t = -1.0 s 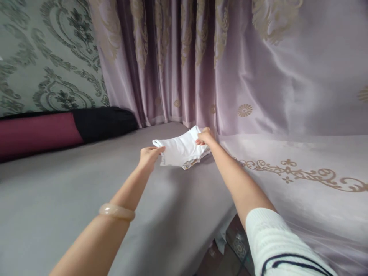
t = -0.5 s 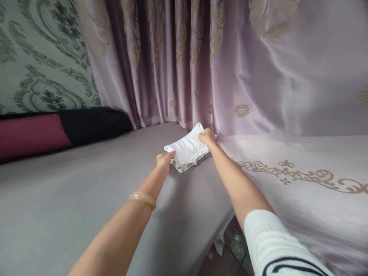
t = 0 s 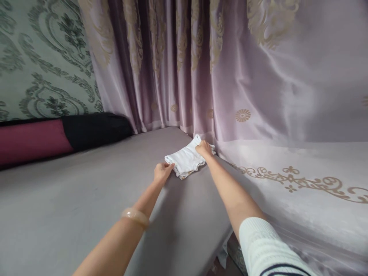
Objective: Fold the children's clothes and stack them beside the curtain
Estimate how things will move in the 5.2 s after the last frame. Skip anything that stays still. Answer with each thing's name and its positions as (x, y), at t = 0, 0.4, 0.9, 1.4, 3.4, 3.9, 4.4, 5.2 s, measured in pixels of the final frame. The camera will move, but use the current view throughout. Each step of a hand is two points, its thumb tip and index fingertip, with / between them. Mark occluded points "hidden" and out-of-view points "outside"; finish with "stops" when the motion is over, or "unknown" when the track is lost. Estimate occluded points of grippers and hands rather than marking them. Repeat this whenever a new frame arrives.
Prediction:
left hand: (173, 165)/(172, 169) (137, 182)/(137, 183) unknown
right hand: (199, 148)/(200, 145) (200, 149)/(202, 143) (200, 149)/(202, 148) (180, 153)/(184, 149) (80, 234)/(84, 214) stops

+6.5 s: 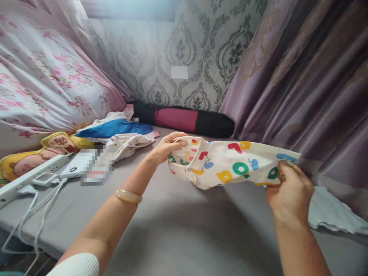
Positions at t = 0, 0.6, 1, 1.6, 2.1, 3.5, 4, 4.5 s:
child's shirt with colorful letters: (221, 163) (216, 174) (217, 178) (238, 179) (246, 180) (215, 129) (223, 133) (211, 137)
left hand: (187, 143)/(187, 137) (200, 148)/(200, 150) (215, 150)/(214, 152) (220, 163)/(221, 166) (227, 155)/(223, 158) (189, 90)/(189, 95) unknown
right hand: (277, 161)/(278, 164) (256, 181)/(255, 179) (233, 170)/(230, 160) (275, 173)/(272, 172) (293, 173)/(285, 172) (264, 102)/(256, 107) (292, 106)/(268, 113) (259, 113)/(255, 117)

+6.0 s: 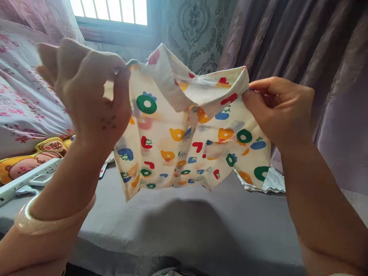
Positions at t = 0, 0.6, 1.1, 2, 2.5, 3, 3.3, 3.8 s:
child's shirt with colorful letters: (187, 138) (186, 175) (182, 182) (179, 188) stops
left hand: (125, 75)/(126, 74) (165, 137)/(165, 138) (166, 143)/(166, 144) (168, 148)/(168, 150) (172, 148)/(171, 149) (161, 146)/(158, 150) (158, 148)/(154, 150) (152, 149)/(146, 150)
right hand: (245, 93)/(239, 94) (203, 140)/(200, 140) (199, 144)/(197, 145) (195, 150)/(194, 153) (192, 151)/(192, 151) (203, 152)/(202, 155) (202, 153)/(203, 154) (214, 159)/(215, 159)

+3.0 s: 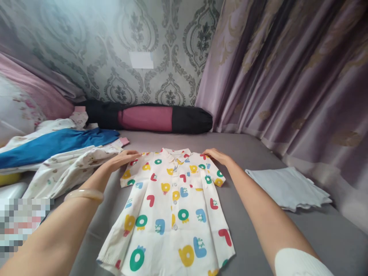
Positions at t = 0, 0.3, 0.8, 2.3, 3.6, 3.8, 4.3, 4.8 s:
left hand: (143, 155)/(139, 159) (139, 158)/(135, 159) (128, 163)/(119, 164) (112, 240)/(106, 241) (153, 179)/(155, 176) (169, 177)/(168, 174) (164, 164)/(164, 160) (162, 162)/(159, 157)
right hand: (203, 154)/(203, 159) (202, 157)/(204, 157) (219, 164)/(220, 163) (217, 224)/(226, 230) (184, 181)/(188, 171) (182, 178)/(187, 168) (186, 164)/(188, 157) (187, 160)/(190, 154)

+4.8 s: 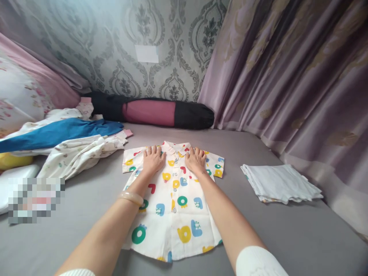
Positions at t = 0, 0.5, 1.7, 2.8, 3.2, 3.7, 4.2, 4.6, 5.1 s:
child's shirt with colorful letters: (173, 196) (173, 196) (173, 196) (172, 196) (168, 199) (168, 198) (167, 198) stops
left hand: (164, 153)/(161, 148) (165, 171)/(165, 162) (178, 205)/(177, 203) (167, 169)/(167, 166) (158, 167)/(159, 164) (158, 168)/(160, 165) stops
right hand: (188, 153)/(191, 148) (188, 170)/(190, 160) (208, 192)/(200, 185) (214, 159)/(214, 161) (201, 154)/(202, 156) (185, 158)/(185, 156) (188, 160)/(190, 153) (185, 161)/(191, 153) (186, 154)/(191, 149)

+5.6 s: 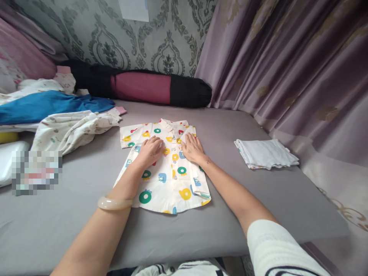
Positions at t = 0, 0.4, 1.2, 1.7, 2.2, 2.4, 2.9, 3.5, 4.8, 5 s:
right hand: (182, 143)/(186, 135) (183, 151)/(187, 142) (183, 174)/(188, 159) (181, 156)/(183, 156) (168, 140)/(171, 139) (169, 140)/(173, 138) (173, 141)/(180, 139) (179, 132)/(185, 126) (175, 136)/(182, 131) (177, 133)/(183, 130)

